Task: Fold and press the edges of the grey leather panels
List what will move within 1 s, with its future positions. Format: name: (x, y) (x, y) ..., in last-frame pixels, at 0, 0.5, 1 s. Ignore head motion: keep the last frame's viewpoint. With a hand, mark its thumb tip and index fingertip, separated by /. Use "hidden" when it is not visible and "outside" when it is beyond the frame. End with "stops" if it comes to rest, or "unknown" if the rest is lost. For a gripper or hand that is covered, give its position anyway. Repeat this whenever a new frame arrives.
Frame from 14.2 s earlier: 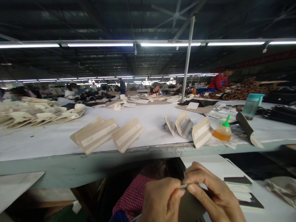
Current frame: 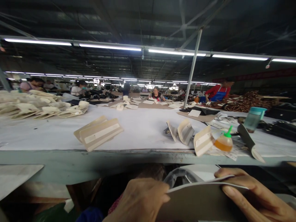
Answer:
grey leather panel: (201, 202) (204, 209) (213, 213)
left hand: (166, 192)/(164, 202) (181, 196)/(184, 205) (192, 213)/(197, 202)

